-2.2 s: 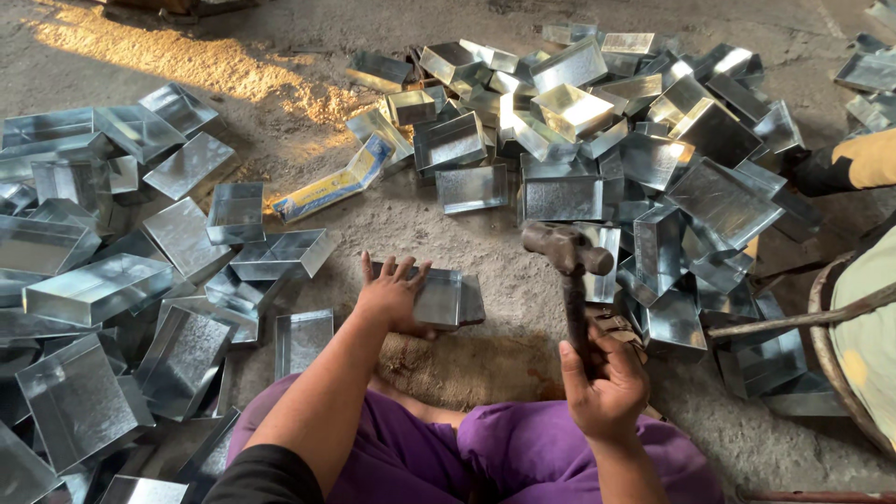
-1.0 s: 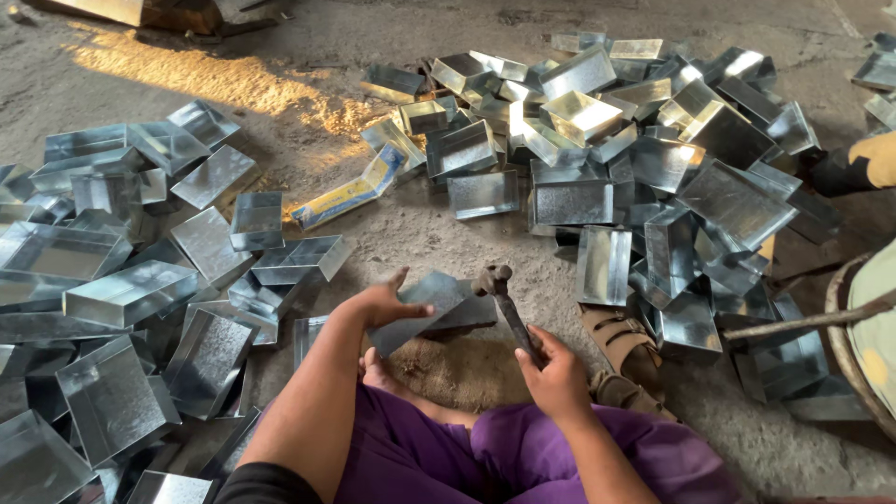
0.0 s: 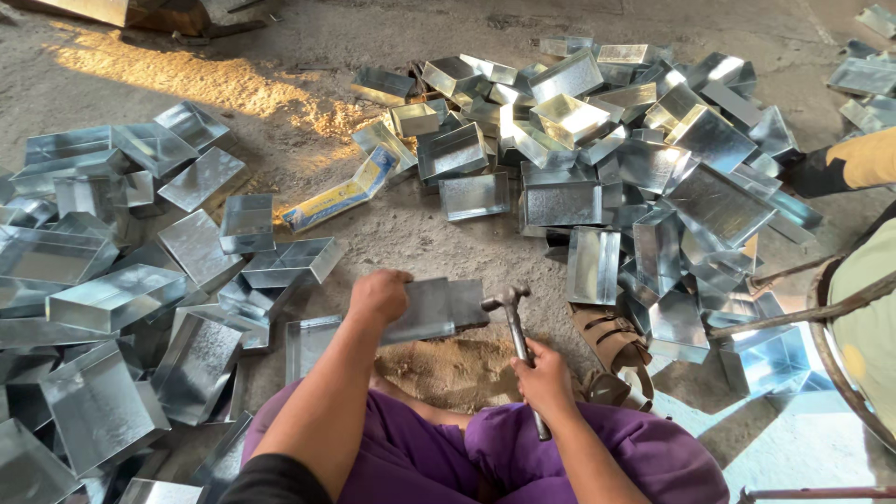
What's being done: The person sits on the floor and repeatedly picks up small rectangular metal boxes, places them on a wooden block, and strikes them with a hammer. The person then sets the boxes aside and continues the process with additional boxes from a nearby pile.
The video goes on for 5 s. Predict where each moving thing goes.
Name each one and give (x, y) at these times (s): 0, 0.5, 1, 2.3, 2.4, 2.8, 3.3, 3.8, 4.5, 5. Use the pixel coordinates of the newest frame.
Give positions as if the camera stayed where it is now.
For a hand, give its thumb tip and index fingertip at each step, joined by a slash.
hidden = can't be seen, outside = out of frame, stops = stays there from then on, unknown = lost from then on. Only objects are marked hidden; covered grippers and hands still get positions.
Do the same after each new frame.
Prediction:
ball-peen hammer: (521, 344) (577, 295) (586, 279) (502, 305) (508, 301) (550, 294) (516, 312) (705, 324) (529, 299) (504, 320)
small rectangular sheet-metal box: (410, 311) (421, 296) (457, 289) (412, 293) (413, 292) (425, 304) (423, 295) (405, 309) (420, 290) (413, 292)
left hand: (396, 291)/(412, 276) (420, 288)/(429, 281) (427, 285)/(433, 264) (419, 288)/(428, 282) (419, 286)/(429, 278) (435, 296)/(420, 262) (427, 339)/(428, 262) (406, 303)/(388, 277) (419, 327)/(419, 258) (443, 302)/(412, 252)
right hand: (513, 360)/(518, 338) (559, 336)/(579, 311) (578, 338)/(598, 305) (515, 335)/(522, 312) (515, 337)/(523, 310) (552, 338)/(566, 312) (528, 349)/(534, 322) (603, 352)/(622, 341) (533, 341)/(543, 319) (513, 351)/(523, 324)

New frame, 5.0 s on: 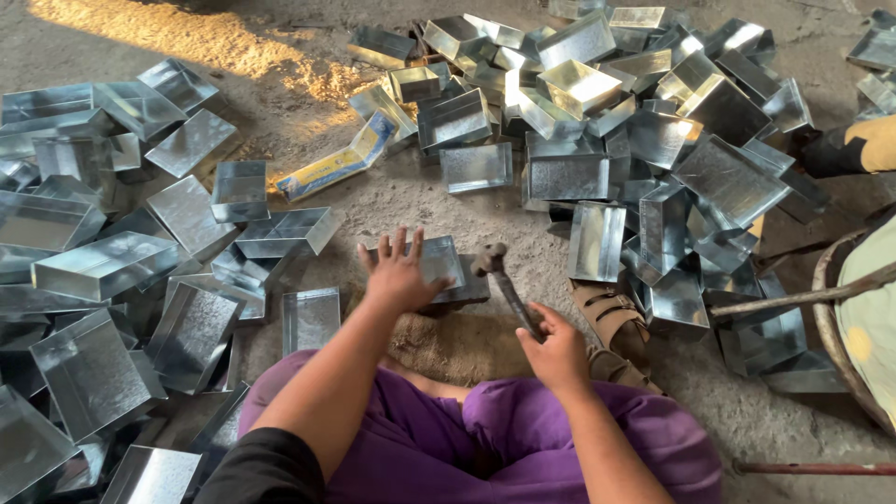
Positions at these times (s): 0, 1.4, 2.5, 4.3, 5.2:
ball-peen hammer: (511, 300) (529, 297) (501, 366) (562, 305) (511, 322)
small rectangular sheet-metal box: (419, 269) (440, 263) (728, 139) stops
small rectangular sheet-metal box: hidden hidden hidden (379, 275) (414, 290)
left hand: (449, 280)/(418, 228) (439, 311)/(429, 238) (653, 240)/(678, 207) (407, 306)/(392, 220) (421, 333)/(420, 255)
right hand: (519, 330)/(530, 304) (527, 321)/(538, 303) (514, 386)/(506, 362) (583, 332)/(564, 299) (500, 339)/(502, 338)

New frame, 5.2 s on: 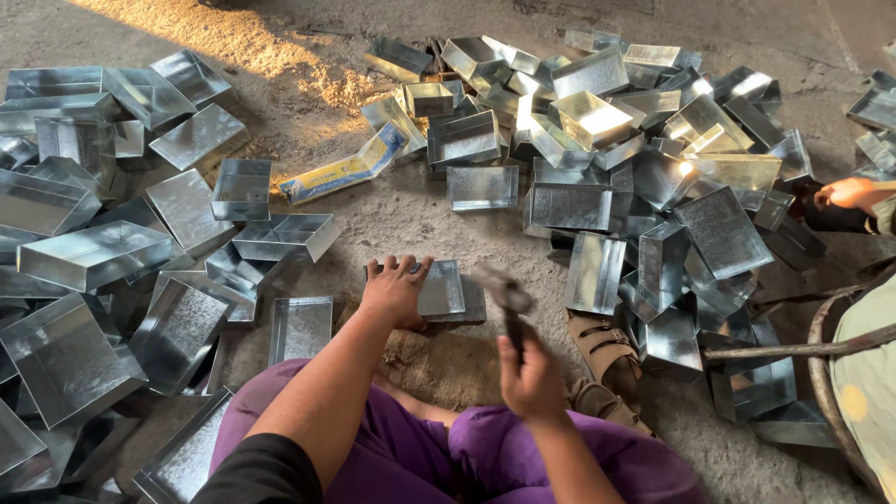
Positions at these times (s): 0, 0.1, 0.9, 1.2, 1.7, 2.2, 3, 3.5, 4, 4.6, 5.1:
ball-peen hammer: (514, 328) (496, 329) (507, 319) (538, 317) (547, 322) (751, 363) (604, 297) (520, 306) (534, 304) (526, 321) (539, 304)
small rectangular sheet-metal box: (419, 288) (419, 289) (412, 303) (422, 291) (425, 292) (464, 281) (425, 280) (425, 281) (427, 268) (418, 292) (413, 273)
left hand: (422, 331)/(428, 254) (421, 333)/(428, 256) (428, 295)/(401, 270) (437, 313)/(412, 244) (410, 271)/(417, 269) (442, 282)/(439, 251) (439, 271)/(448, 268) (435, 273)/(449, 265) (430, 275)/(425, 240) (394, 313)/(415, 240) (420, 269)/(430, 265)
right hand: (503, 343)/(503, 342) (488, 340)/(492, 345) (513, 328)/(512, 347) (537, 316)/(524, 326) (549, 324)/(532, 331) (750, 401)/(716, 319) (600, 318)/(591, 302) (520, 318)/(523, 317) (524, 318)/(522, 325) (520, 327)/(522, 332) (535, 317)/(531, 327)

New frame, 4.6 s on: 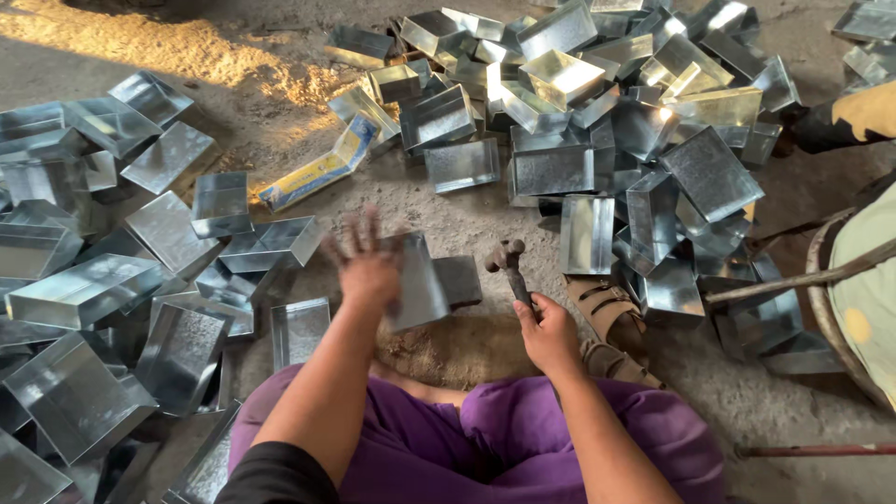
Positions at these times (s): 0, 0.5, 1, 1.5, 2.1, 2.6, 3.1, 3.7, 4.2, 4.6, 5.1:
ball-peen hammer: (521, 294) (529, 276) (492, 285) (669, 269) (524, 262) (569, 275) (527, 272) (496, 300) (670, 291) (504, 292) (521, 283)
small rectangular sheet-metal box: (410, 281) (402, 264) (405, 262) (456, 273) (448, 263) (418, 280) (418, 278) (418, 274) (398, 289) (401, 294) (411, 268)
left hand: (389, 306)/(399, 230) (408, 258)/(418, 254) (413, 256)/(422, 251) (428, 265)/(431, 247) (420, 251)/(430, 234) (419, 254)/(431, 238) (425, 321)/(428, 243) (420, 313)/(423, 240) (410, 282)/(378, 255) (412, 284)/(387, 259) (425, 309)/(412, 232)
right hand: (515, 301)/(519, 306) (527, 289)/(526, 300) (494, 293)/(500, 296) (656, 306)/(623, 273) (520, 274)/(517, 276) (566, 298)/(559, 287) (521, 287)/(518, 280) (498, 310)/(503, 307) (649, 329)/(631, 293) (498, 301)/(502, 320) (521, 291)/(518, 312)

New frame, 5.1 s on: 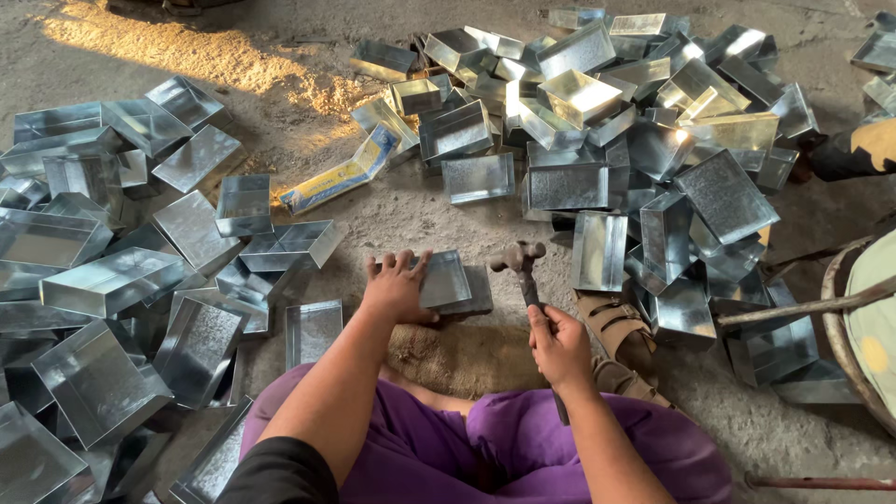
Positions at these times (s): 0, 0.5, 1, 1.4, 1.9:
ball-peen hammer: (532, 302) (535, 307) (500, 311) (532, 360) (490, 360)
left hand: (436, 324)/(427, 247) (432, 327)/(436, 258) (450, 309)/(445, 263) (455, 314)/(444, 264) (421, 338)/(431, 267)
right hand: (531, 310)/(528, 331) (527, 313)/(526, 328) (500, 321)/(507, 320) (521, 367)/(521, 358) (495, 396)/(485, 379)

